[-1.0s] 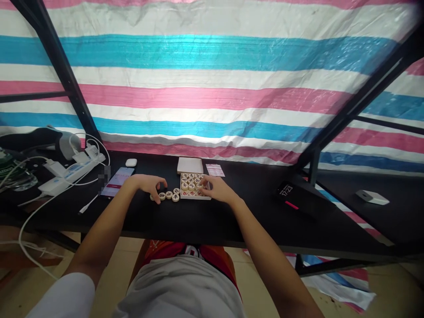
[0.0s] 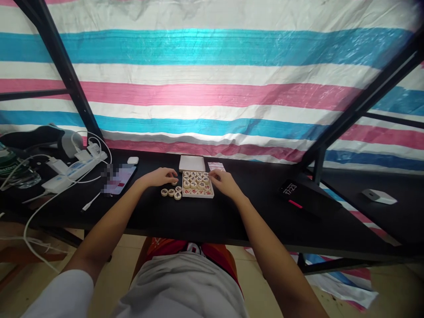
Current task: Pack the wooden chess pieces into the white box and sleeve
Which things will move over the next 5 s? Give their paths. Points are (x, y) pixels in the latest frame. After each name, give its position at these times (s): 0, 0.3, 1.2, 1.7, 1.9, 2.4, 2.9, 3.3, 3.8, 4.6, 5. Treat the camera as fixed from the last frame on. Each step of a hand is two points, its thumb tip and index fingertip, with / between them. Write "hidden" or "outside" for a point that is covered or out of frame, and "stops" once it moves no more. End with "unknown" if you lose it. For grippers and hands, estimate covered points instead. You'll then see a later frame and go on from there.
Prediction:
round wooden chess piece: (174, 183) (175, 184) (175, 184) (175, 184) (175, 184) (173, 182) (184, 185) (184, 187) hidden hidden hidden
round wooden chess piece: (164, 192) (165, 192) (181, 181) (189, 184) hidden hidden hidden hidden hidden hidden hidden
round wooden chess piece: (171, 193) (171, 193) (171, 193) (171, 193) (171, 193) (171, 193) (171, 193) (171, 193) (172, 193) (189, 188) hidden
left hand: (178, 181)/(177, 178) (164, 197)/(170, 183) (188, 186)/(191, 179) (194, 184)/(194, 183) (176, 179)/(179, 178) (174, 184)/(175, 183) (187, 191)/(188, 190) (187, 193)/(188, 194) (170, 199)/(174, 192) (195, 192)/(196, 194) (181, 183)/(185, 184)
right hand: (211, 178)/(209, 178) (210, 179)/(208, 179) (203, 188)/(202, 186) (205, 184)/(204, 182) (212, 186)/(208, 184) (210, 183)/(208, 183) (210, 180)/(209, 181) stops

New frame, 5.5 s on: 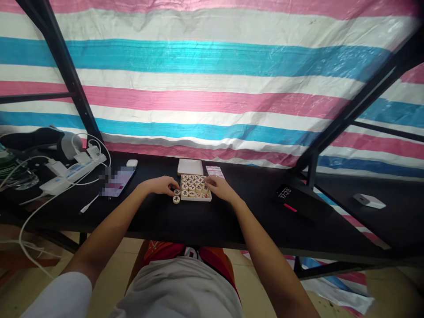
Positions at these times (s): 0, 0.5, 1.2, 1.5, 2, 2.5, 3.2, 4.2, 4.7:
round wooden chess piece: (177, 192) (184, 183) hidden hidden hidden hidden hidden hidden hidden
round wooden chess piece: (176, 199) (176, 199) (176, 199) (178, 201) (180, 196) (189, 187) hidden hidden hidden
left hand: (176, 195)/(178, 190) (192, 190)/(194, 183) (179, 197)/(170, 194) (180, 202)/(175, 197) (180, 203)/(182, 198) (191, 194)/(193, 187) (189, 198)/(193, 183) (187, 197)/(190, 187) (189, 196)/(191, 183)
right hand: (207, 184)/(204, 183) (197, 189)/(193, 183) (203, 194)/(202, 192) (199, 195)/(199, 196) (199, 188)/(197, 185) (193, 194)/(190, 191) (208, 196)/(208, 194) (218, 180)/(221, 177) (217, 178)/(218, 176)

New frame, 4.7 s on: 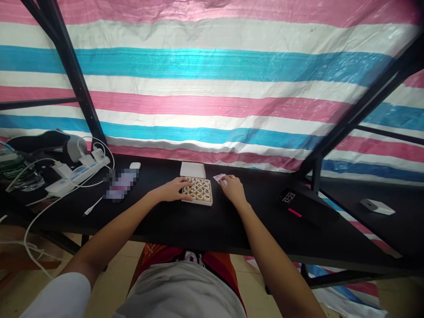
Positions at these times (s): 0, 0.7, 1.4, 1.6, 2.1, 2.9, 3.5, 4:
white box tray: (197, 190) (198, 192) (197, 192) (198, 192) (198, 191) (197, 192) (197, 200) hidden
yellow printed box lid: (193, 170) (193, 170) (193, 170) (193, 170) (202, 170) (202, 172) (197, 188) (197, 190)
folded pink and white paper chessboard: (221, 178) (213, 180) (199, 191) (200, 190) (200, 188) (200, 188) hidden hidden
left hand: (192, 200)/(194, 186) (193, 187)/(196, 183) (187, 190)/(191, 189) (188, 190)/(189, 192) (193, 197)/(189, 192) (192, 193)/(193, 190) (185, 183)/(184, 182) (189, 194)/(184, 184)
right hand: (220, 181)/(221, 180) (216, 178)/(214, 173) (208, 183)/(204, 182) (215, 182)/(206, 177) (214, 180)/(210, 177) (213, 180)/(211, 174) (215, 183)/(209, 183) (208, 185)/(209, 179)

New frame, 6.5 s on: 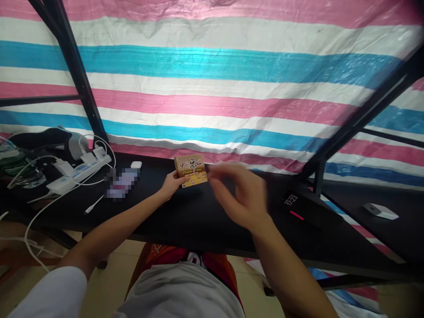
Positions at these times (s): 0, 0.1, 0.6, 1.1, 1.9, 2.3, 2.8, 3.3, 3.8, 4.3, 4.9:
yellow printed box lid: (191, 170) (186, 165) (201, 175) (199, 178) (191, 173) (199, 177) (197, 177) (198, 176) (197, 178) (193, 175) (203, 178)
left hand: (190, 178)/(187, 172) (187, 175)/(184, 168) (197, 197)/(196, 172) (189, 183)/(187, 183) (195, 187)/(191, 174) (190, 180)/(189, 168) (189, 177)/(188, 173) (190, 177)/(188, 173) (190, 179)/(185, 176) (193, 181)/(188, 171) (193, 185)/(196, 172)
right hand: (203, 178)/(198, 167) (192, 177)/(190, 167) (197, 179)/(200, 170) (209, 179)/(206, 175) (199, 183)/(201, 172) (205, 178)/(203, 174) (206, 178)/(202, 176) (205, 177)/(202, 177) (205, 179)/(203, 179) (199, 180)/(199, 174) (199, 182)/(196, 172)

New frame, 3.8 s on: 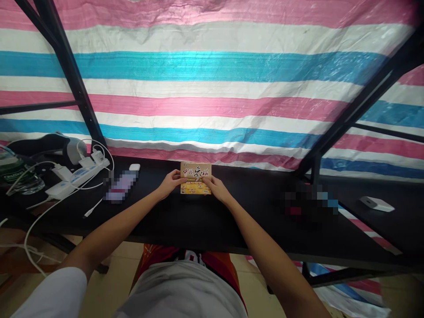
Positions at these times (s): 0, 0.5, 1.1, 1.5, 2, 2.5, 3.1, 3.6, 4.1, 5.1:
left hand: (188, 179)/(183, 176) (191, 181)/(186, 172) (191, 185)/(194, 172) (184, 177)/(183, 168) (185, 177)/(185, 176) (180, 173)/(184, 171) (185, 180)/(182, 176) stops
right hand: (203, 178)/(201, 179) (197, 180)/(197, 174) (197, 182)/(194, 172) (203, 182)/(200, 174) (204, 181)/(203, 180) (206, 179)/(206, 176) (201, 186)/(205, 180) unknown

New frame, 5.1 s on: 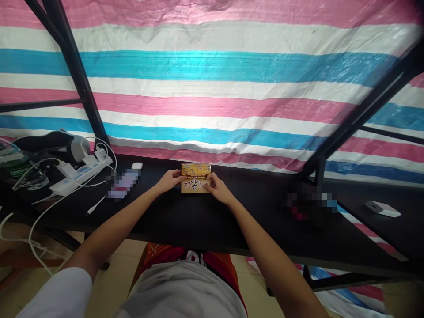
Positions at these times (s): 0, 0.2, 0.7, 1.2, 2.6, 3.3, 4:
yellow printed box lid: (196, 178) (195, 179) (195, 173) (198, 191) (197, 188) (203, 172) (217, 174)
left hand: (187, 177)/(185, 176) (187, 177)/(185, 172) (189, 181)/(188, 175) (191, 183)/(191, 182) (189, 186)/(182, 187) (187, 180)/(187, 163) (191, 190)/(194, 181)
right hand: (203, 186)/(207, 182) (202, 186)/(205, 181) (209, 176)/(207, 175) (207, 177)/(204, 176) (204, 183)/(206, 186) (215, 173)/(217, 163) (227, 183)/(221, 184)

